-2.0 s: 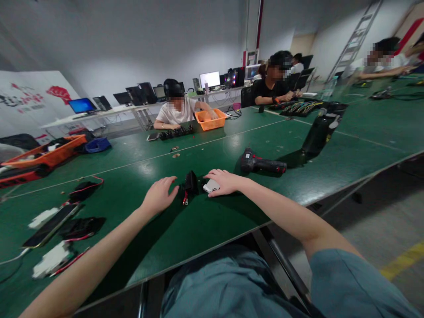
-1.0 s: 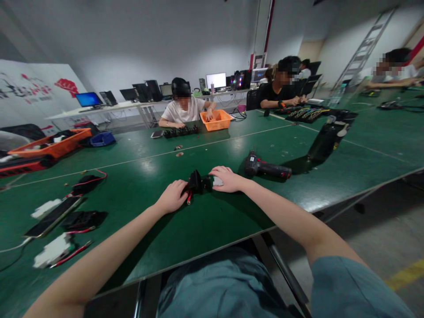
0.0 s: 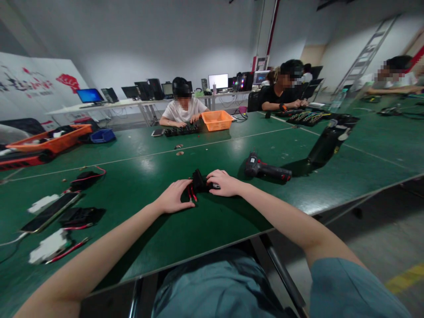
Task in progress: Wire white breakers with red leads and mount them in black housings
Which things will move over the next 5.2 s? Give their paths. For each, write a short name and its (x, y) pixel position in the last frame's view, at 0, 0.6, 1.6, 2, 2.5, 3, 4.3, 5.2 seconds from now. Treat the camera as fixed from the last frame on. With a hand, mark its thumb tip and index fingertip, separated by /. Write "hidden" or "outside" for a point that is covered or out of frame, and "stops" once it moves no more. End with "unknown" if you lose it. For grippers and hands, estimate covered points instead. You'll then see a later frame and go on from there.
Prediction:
short red lead: (191, 195) (191, 194) (191, 191) (190, 189) (188, 190) (185, 186) (186, 188) (186, 190)
short red lead: (194, 194) (194, 194) (193, 191) (192, 189) (191, 190) (188, 186) (190, 187) (190, 189)
left hand: (194, 205)/(194, 181) (194, 203)/(193, 180) (193, 203)/(192, 176) (192, 203)/(191, 176) (193, 201)/(190, 174) (192, 195)/(184, 170) (193, 198)/(188, 171) (193, 198)/(190, 173)

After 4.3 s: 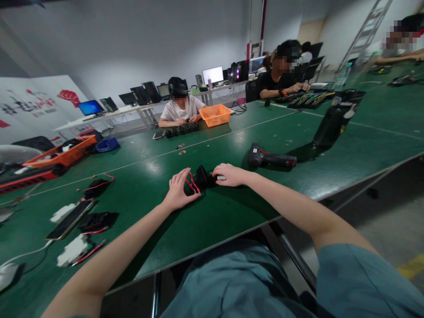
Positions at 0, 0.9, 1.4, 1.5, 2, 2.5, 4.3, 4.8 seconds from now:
short red lead: (191, 185) (191, 187) (191, 186) (191, 185) (192, 187) (195, 190) stops
short red lead: (195, 184) (193, 186) (194, 185) (194, 185) (194, 185) (198, 189) (202, 195) (202, 195)
left hand: (199, 194)/(190, 169) (199, 194)/(193, 171) (199, 194)/(193, 171) (199, 194)/(193, 171) (200, 195)/(194, 173) (201, 199)/(197, 174) (179, 189)/(170, 197) unknown
right hand: (216, 182)/(214, 179) (217, 184)/(214, 181) (217, 184)/(214, 181) (217, 184)/(214, 180) (217, 183)/(213, 177) (220, 183)/(216, 169) (217, 187)/(213, 178) (218, 187)/(214, 178)

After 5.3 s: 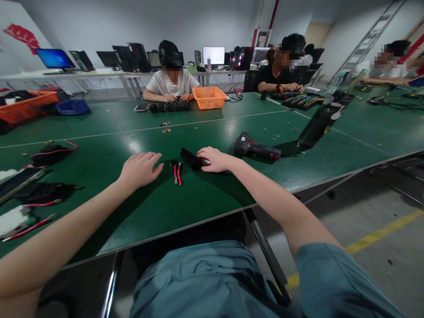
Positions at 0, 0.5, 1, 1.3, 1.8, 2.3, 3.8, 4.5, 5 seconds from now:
white circuit breaker: (206, 163) (207, 161) (207, 156) (208, 144) (175, 180) (168, 170) (160, 160) (165, 166) (165, 167)
short red lead: (176, 173) (176, 173) (176, 173) (176, 173) (176, 173) (176, 173) (176, 173) (196, 175) (200, 171)
short red lead: (180, 173) (180, 173) (180, 173) (180, 173) (180, 173) (180, 173) (180, 173) (189, 154) (185, 146)
black plastic housing: (190, 159) (190, 159) (190, 159) (190, 159) (190, 159) (190, 170) (209, 147) stops
left hand: (163, 164)/(161, 155) (166, 167)/(168, 158) (166, 167)/(169, 160) (166, 167)/(169, 159) (169, 174)/(175, 165) (174, 170)/(169, 168) (164, 162)/(160, 159) (168, 169)/(169, 166) (166, 168)/(169, 167)
right hand: (203, 169)/(197, 161) (205, 167)/(196, 157) (205, 165)/(201, 150) (207, 153)/(203, 131) (183, 191)/(170, 174) (190, 178)/(177, 154) (178, 196)/(167, 188) (203, 168)/(195, 165) (203, 164)/(194, 157)

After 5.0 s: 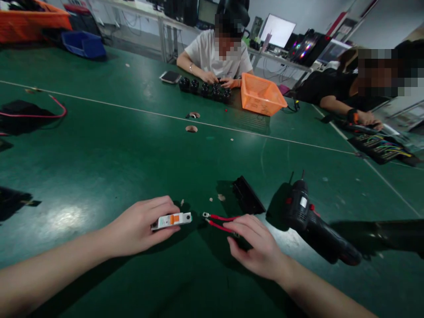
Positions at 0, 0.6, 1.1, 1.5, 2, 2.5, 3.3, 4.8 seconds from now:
white circuit breaker: (172, 221) (179, 220) (203, 222) (200, 222) (205, 226) (207, 230) (207, 227) (209, 265)
short red lead: (221, 228) (215, 214) (222, 218) (232, 215) (219, 234) (219, 228) (217, 222) (170, 238)
short red lead: (222, 218) (230, 278) (249, 305) outside stops
left hand: (174, 226)/(179, 221) (179, 233)/(182, 213) (193, 226)/(212, 208) (186, 224)/(209, 214) (200, 237)/(215, 219) (204, 241)/(218, 222) (205, 238)/(218, 220) (190, 278)/(194, 244)
right hand: (234, 239)/(225, 228) (228, 237)/(223, 230) (239, 244)/(239, 242) (244, 239)/(254, 247) (233, 271)/(244, 276) (232, 263)/(241, 270) (229, 257)/(238, 263) (250, 257)/(258, 264)

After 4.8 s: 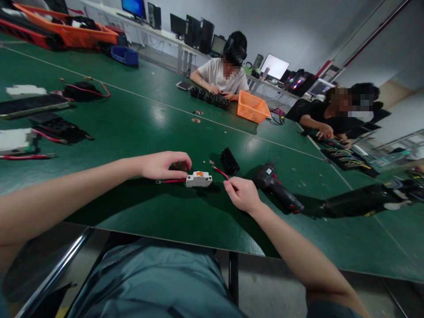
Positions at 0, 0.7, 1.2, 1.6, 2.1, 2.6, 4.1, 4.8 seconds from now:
white circuit breaker: (199, 179) (203, 179) (208, 183) stops
short red lead: (172, 181) (184, 177) (190, 182) (191, 182) (192, 180) hidden (189, 180) (187, 180)
left hand: (188, 176)/(191, 171) (187, 178)/(188, 180) (194, 186)/(192, 184) (196, 186)/(196, 177) (195, 184)/(196, 175) (198, 187)/(196, 178) (195, 186)/(196, 174) (195, 184)/(195, 175)
right hand: (225, 182)/(230, 193) (220, 186)/(222, 185) (214, 191)/(213, 185) (215, 191)/(216, 187) (214, 190)/(216, 187) (212, 191)/(215, 188) (214, 192)/(212, 184) (255, 178)/(254, 166)

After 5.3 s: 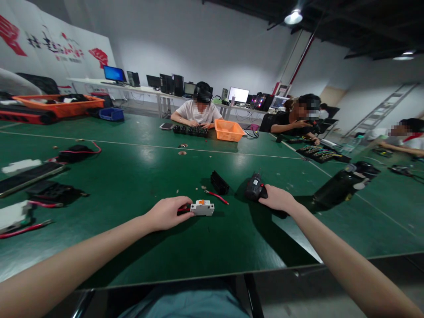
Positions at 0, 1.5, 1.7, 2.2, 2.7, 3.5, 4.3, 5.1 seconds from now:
short red lead: (218, 197) (218, 197) (218, 197) (218, 197) (218, 197) (218, 197) (218, 197) (246, 198)
black and red cordless drill: (263, 192) (255, 230) (255, 232) (256, 233) (258, 235) (267, 196) (267, 192) (277, 203)
right hand: (260, 198)/(264, 193) (241, 241)/(238, 244) (238, 244)/(238, 246) (240, 246)/(238, 247) (239, 246)/(237, 245) (265, 198)/(270, 194) (250, 191)/(254, 188) (243, 189)/(242, 188)

